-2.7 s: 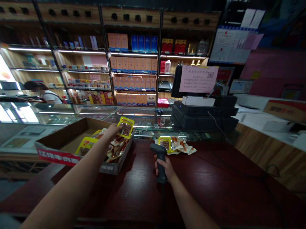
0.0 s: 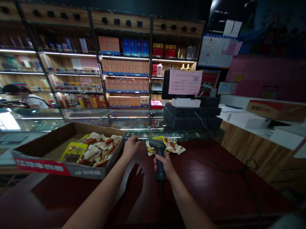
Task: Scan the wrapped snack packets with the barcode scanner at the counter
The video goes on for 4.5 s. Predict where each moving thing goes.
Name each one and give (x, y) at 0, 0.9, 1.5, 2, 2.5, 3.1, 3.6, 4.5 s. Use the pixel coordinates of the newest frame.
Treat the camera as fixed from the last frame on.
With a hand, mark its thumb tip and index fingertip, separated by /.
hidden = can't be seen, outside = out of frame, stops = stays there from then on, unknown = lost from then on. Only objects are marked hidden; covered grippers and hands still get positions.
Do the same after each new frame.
dark gray barcode scanner: (160, 156) (151, 161) (151, 160) (152, 160) (153, 159) (182, 153) (178, 155) (151, 161)
white and orange snack packet: hidden (110, 128) (127, 152) (131, 152) (131, 153) (162, 139) (164, 140) (161, 140)
left hand: (139, 142)/(139, 138) (111, 135)/(109, 133) (129, 155)/(125, 153) (131, 157)/(128, 153) (132, 155)/(128, 152) (162, 139)/(160, 140) (158, 146)/(158, 142) (109, 141)/(109, 143)
right hand: (155, 154)/(155, 154) (147, 160)/(146, 158) (148, 159)/(147, 157) (148, 159)/(148, 158) (149, 157)/(149, 157) (179, 150)/(179, 152) (174, 152)/(174, 154) (147, 159)/(147, 157)

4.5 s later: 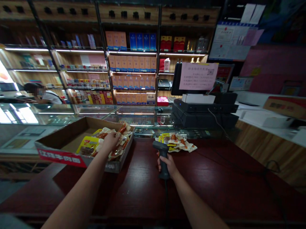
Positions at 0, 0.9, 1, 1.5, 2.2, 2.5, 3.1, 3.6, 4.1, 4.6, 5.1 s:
dark gray barcode scanner: (163, 157) (158, 161) (159, 161) (159, 162) (172, 151) (183, 151) (179, 158) (163, 163) (159, 161) (147, 160) (159, 157)
white and orange snack packet: (122, 130) (141, 141) (143, 142) (143, 142) (149, 142) (157, 141) stops
white and orange snack packet: hidden hidden hidden hidden hidden hidden hidden (107, 146) (110, 139) (115, 142) (127, 138)
left hand: (121, 136)/(121, 137) (142, 154)/(144, 144) (142, 155)/(145, 144) (143, 145)/(147, 143) (150, 144)/(147, 139) (159, 146)/(158, 142) (142, 143)/(142, 140) (111, 152)/(111, 154) (104, 142)/(104, 141) (107, 145)/(107, 143) (120, 141)/(120, 140)
right hand: (160, 156)/(158, 154) (154, 162)/(153, 160) (154, 162)/(153, 160) (155, 162)/(154, 162) (167, 148)/(167, 149) (178, 148)/(177, 148) (174, 155)/(172, 154) (158, 160)/(158, 159) (153, 160)/(154, 159) (140, 160)/(141, 160) (153, 156)/(154, 156)

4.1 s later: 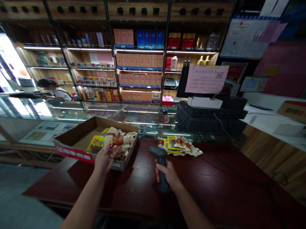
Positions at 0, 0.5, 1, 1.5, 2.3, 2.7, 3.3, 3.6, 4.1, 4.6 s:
dark gray barcode scanner: (161, 165) (150, 164) (162, 161) (186, 159) (170, 162) (162, 162) (152, 161) (145, 168) (144, 168) (173, 159)
white and orange snack packet: (117, 141) (121, 144) (132, 141) (160, 139) (161, 142) (161, 142) (161, 142) (161, 142) (161, 142) hidden
yellow snack packet: (96, 144) (96, 144) (96, 144) (96, 144) (96, 144) (99, 142) (125, 140) (129, 143) (129, 143) (154, 139)
left hand: (111, 143)/(111, 143) (113, 146)/(114, 144) (125, 143)/(126, 142) (160, 140)/(158, 136) (132, 138)/(131, 135) (95, 141)/(91, 139) (121, 136)/(121, 135) (126, 139)/(127, 138) (126, 139)/(127, 138) (150, 137)/(151, 136)
right hand: (156, 163)/(156, 162) (144, 163)/(145, 163) (156, 160)/(156, 159) (181, 156)/(180, 156) (165, 159)/(165, 159) (156, 160)/(157, 160) (146, 161)/(147, 159) (137, 169)/(140, 166) (137, 169)/(139, 166) (168, 157)/(169, 156)

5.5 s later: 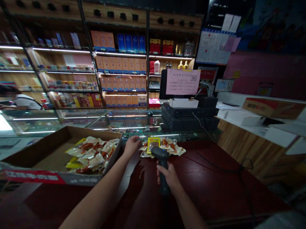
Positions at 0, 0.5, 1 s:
dark gray barcode scanner: (163, 166) (142, 171) (132, 173)
white and orange snack packet: hidden (99, 158) (102, 152)
left hand: (139, 141)/(140, 138) (95, 163)/(98, 158) (98, 144)/(99, 144)
right hand: (157, 164)/(158, 163) (135, 171)/(137, 168) (124, 174)/(127, 171)

